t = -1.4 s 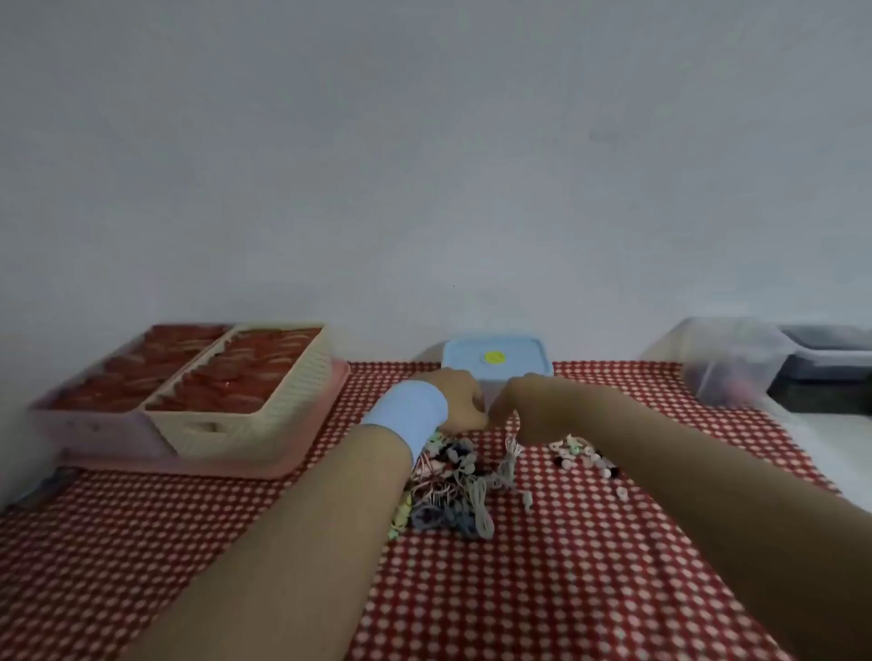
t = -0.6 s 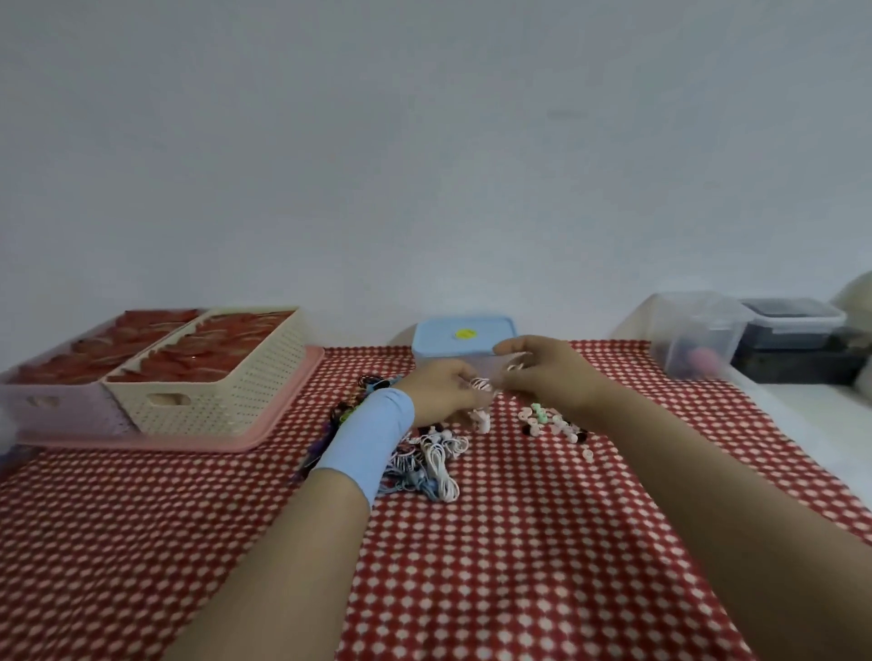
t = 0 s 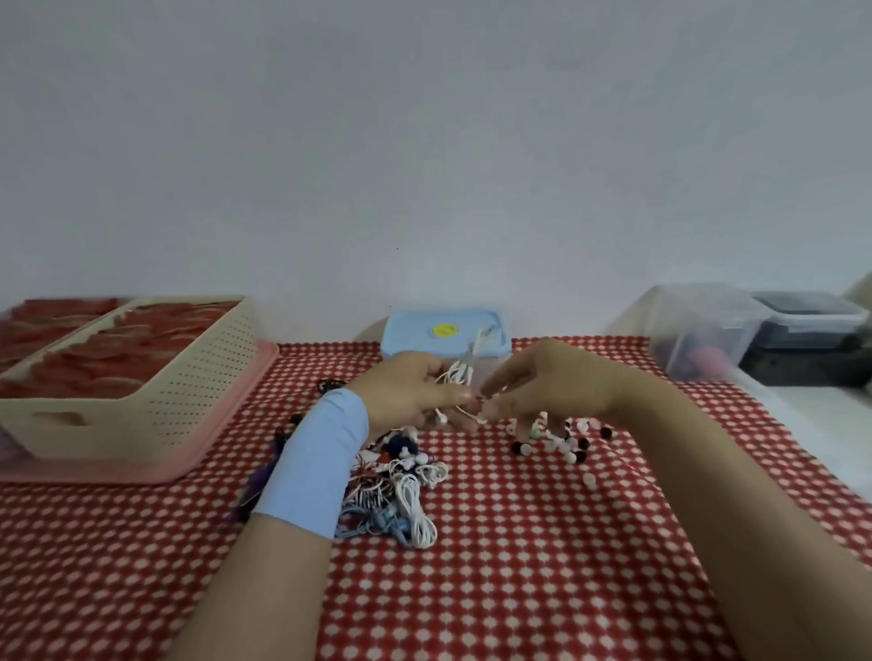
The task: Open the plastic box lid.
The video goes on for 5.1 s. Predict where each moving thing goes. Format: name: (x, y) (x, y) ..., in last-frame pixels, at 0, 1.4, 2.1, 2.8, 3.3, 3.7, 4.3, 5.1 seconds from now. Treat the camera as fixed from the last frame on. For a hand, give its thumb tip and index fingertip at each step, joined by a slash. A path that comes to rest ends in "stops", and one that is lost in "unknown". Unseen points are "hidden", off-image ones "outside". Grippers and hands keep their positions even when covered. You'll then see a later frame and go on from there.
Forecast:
white earphone cable: (459, 375) (467, 444) (473, 445) (466, 447) (463, 454) (472, 461) (496, 476) (503, 476)
left hand: (473, 396)/(480, 389) (480, 402)/(490, 393) (479, 388)/(488, 381) (481, 393)/(484, 386) (481, 386)/(479, 375) (463, 398)/(467, 386) (442, 458)/(454, 458) (462, 456)/(472, 446)
right hand: (481, 411)/(481, 401) (522, 444)/(519, 439) (498, 385)/(482, 383) (490, 381)/(482, 382) (485, 377)/(480, 374) (492, 387)/(493, 387) (533, 403)/(531, 408) (552, 428)/(541, 428)

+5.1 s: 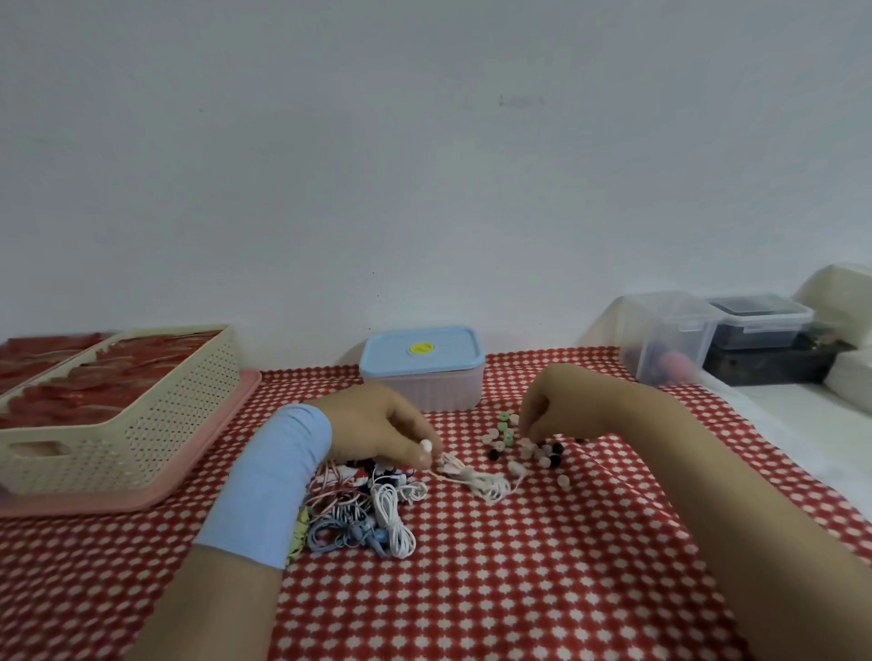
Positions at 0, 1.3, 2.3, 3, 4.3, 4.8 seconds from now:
white earphone cable: (477, 480) (469, 465) (465, 456) (464, 455) (464, 454) (460, 463)
left hand: (436, 462)/(446, 451) (453, 399)/(449, 390) (457, 394)/(456, 385) (460, 397)/(461, 385) (453, 389)/(456, 390) (453, 397)/(453, 391)
right hand: (527, 434)/(516, 435) (468, 393)/(462, 387) (465, 379)/(452, 387) (467, 381)/(455, 389) (460, 389)/(456, 377) (467, 387)/(457, 388)

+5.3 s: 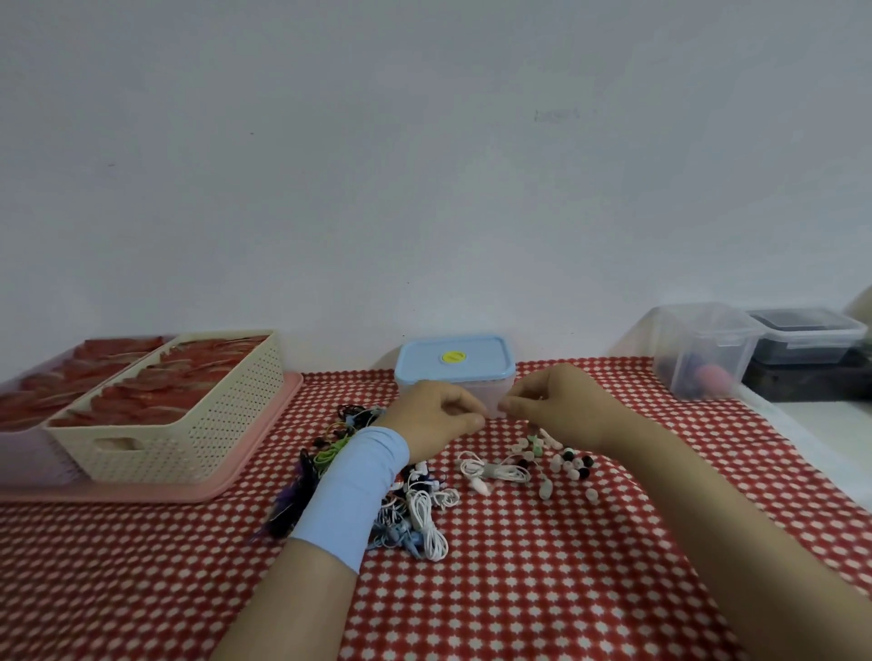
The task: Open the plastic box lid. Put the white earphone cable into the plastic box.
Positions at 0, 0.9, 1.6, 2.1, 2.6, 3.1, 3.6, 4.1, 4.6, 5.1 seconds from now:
light blue box lid: (454, 358) (447, 341) (608, 388) (538, 407) stops
white earphone cable: (496, 470) (496, 470) (496, 470) (496, 470) (476, 428) (453, 333) (469, 378) stops
white earphone cable: hidden hidden hidden hidden hidden hidden hidden hidden (372, 434) (419, 391)
left hand: (482, 418)/(489, 414) (439, 355)/(417, 335) (574, 408)/(563, 378) (496, 425)/(509, 435) (473, 427)/(477, 428) (428, 337)/(436, 329) (400, 364)/(410, 352) (376, 445)/(363, 447) (361, 417)/(360, 435) (407, 385)/(408, 383)
right hand: (501, 400)/(500, 414) (483, 357)/(491, 362) (638, 400)/(630, 404) (541, 420)/(531, 427) (474, 437)/(500, 451) (473, 343)/(464, 341) (459, 345)/(453, 332) (394, 455)/(385, 410) (391, 438)/(366, 411) (422, 406)/(412, 392)

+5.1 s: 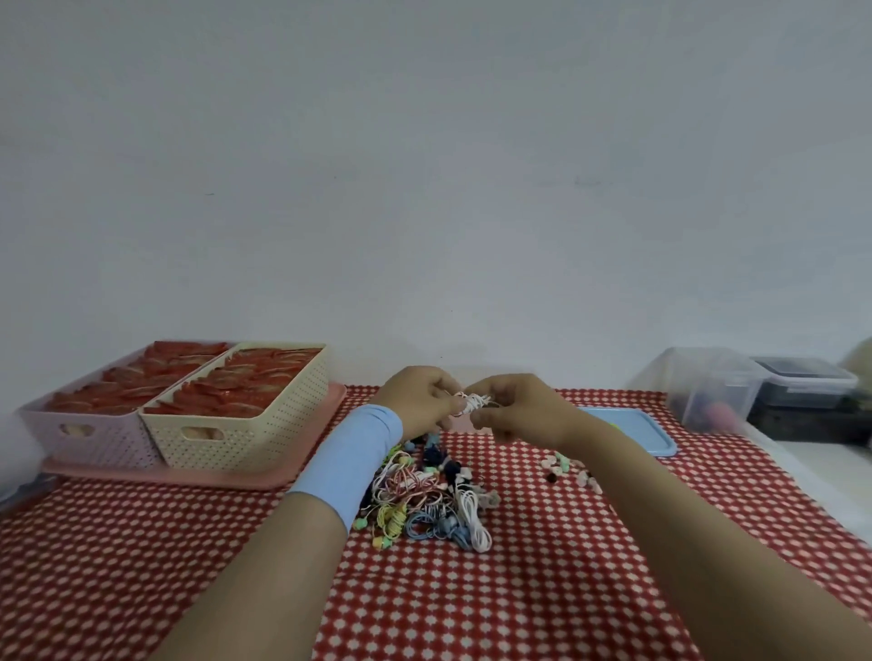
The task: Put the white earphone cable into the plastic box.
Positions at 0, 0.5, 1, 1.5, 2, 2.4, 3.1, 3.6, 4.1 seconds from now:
white earphone cable: (473, 403) (535, 474) (522, 476) (520, 477) (523, 473) (541, 459) (539, 453) (537, 451) (531, 451)
left hand: (464, 397)/(464, 396) (521, 466)/(516, 475) (553, 459)/(555, 446) (542, 448)/(558, 444) (552, 443)/(557, 440) (543, 426)/(546, 419) (544, 420)/(551, 416) (540, 418)/(546, 411) (530, 414)/(537, 408)
right hand: (475, 416)/(465, 404) (573, 476)/(556, 472) (568, 463)/(547, 419) (585, 474)/(578, 471) (583, 450)/(581, 453) (558, 424)/(546, 425) (557, 421)/(541, 422) (553, 416)/(540, 420) (549, 437)/(540, 434)

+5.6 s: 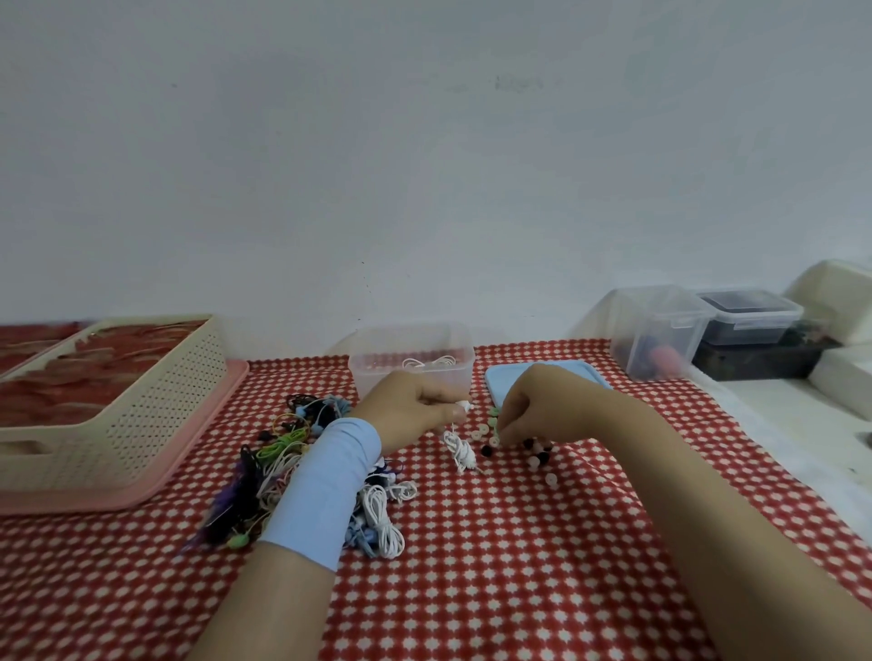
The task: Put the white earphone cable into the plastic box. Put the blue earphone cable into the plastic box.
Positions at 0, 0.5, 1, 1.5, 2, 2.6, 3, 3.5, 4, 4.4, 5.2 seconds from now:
white earphone cable: (459, 448) (453, 436) (456, 431) (456, 434) (454, 433) (442, 433) (452, 386) (419, 321) hidden hidden hidden
blue earphone cable: (327, 412) (327, 412) (327, 412) (327, 412) (327, 412) (327, 412) (327, 412) (327, 412) (327, 412) (347, 392) (388, 351)
left hand: (462, 411)/(470, 401) (458, 400)/(462, 389) (459, 394)/(467, 386) (465, 396)/(472, 390) (460, 396)/(461, 384) (451, 390)/(455, 378) (445, 359)/(443, 361) (401, 313)/(400, 307) (366, 341)/(376, 334) (321, 402)/(336, 398) (380, 361)/(391, 341)
right hand: (498, 436)/(493, 435) (472, 389)/(459, 387) (476, 391)/(460, 391) (477, 398)/(473, 401) (467, 391)/(463, 393) (459, 382)/(453, 387) (449, 403)/(446, 401) (432, 320)/(436, 317) (396, 345)/(400, 339) (337, 401)/(354, 413) (399, 352)/(395, 342)

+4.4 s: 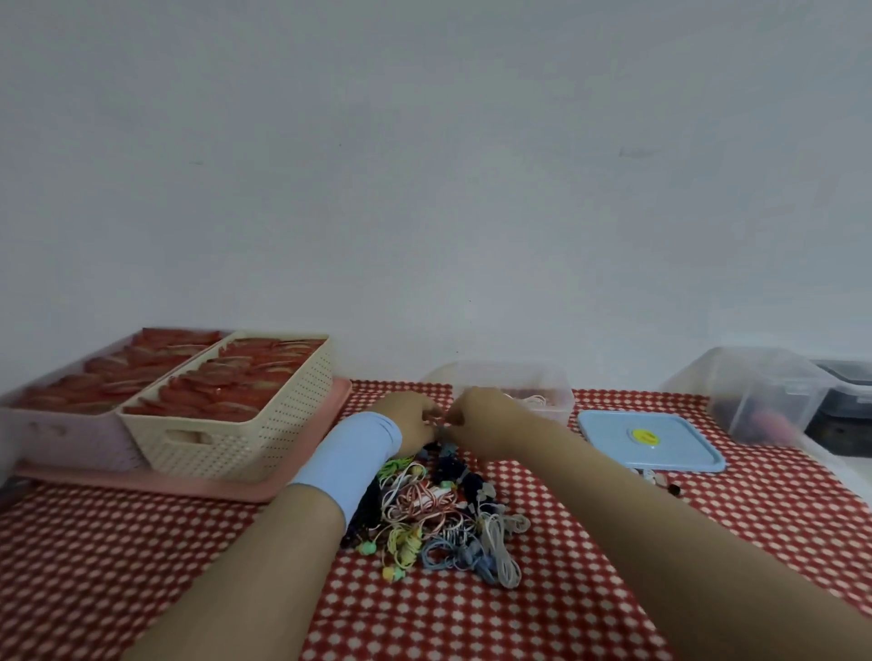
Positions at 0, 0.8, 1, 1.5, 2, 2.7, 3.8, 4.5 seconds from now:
blue earphone cable: (475, 420) (519, 389) (570, 436) (576, 488) (567, 472) (564, 480) (575, 478) (573, 482)
left hand: (434, 428)/(443, 425) (505, 396)/(512, 379) (557, 415)/(571, 407) (570, 466)/(573, 467) (564, 433)/(562, 439) (567, 436)/(574, 432) (566, 422)/(579, 417) (567, 426)/(570, 419)
right hand: (445, 428)/(458, 441) (518, 390)/(515, 380) (564, 430)/(570, 421) (613, 449)/(603, 445) (589, 489)/(583, 484) (600, 450)/(597, 444) (594, 415)/(569, 416) (584, 421)/(576, 421)

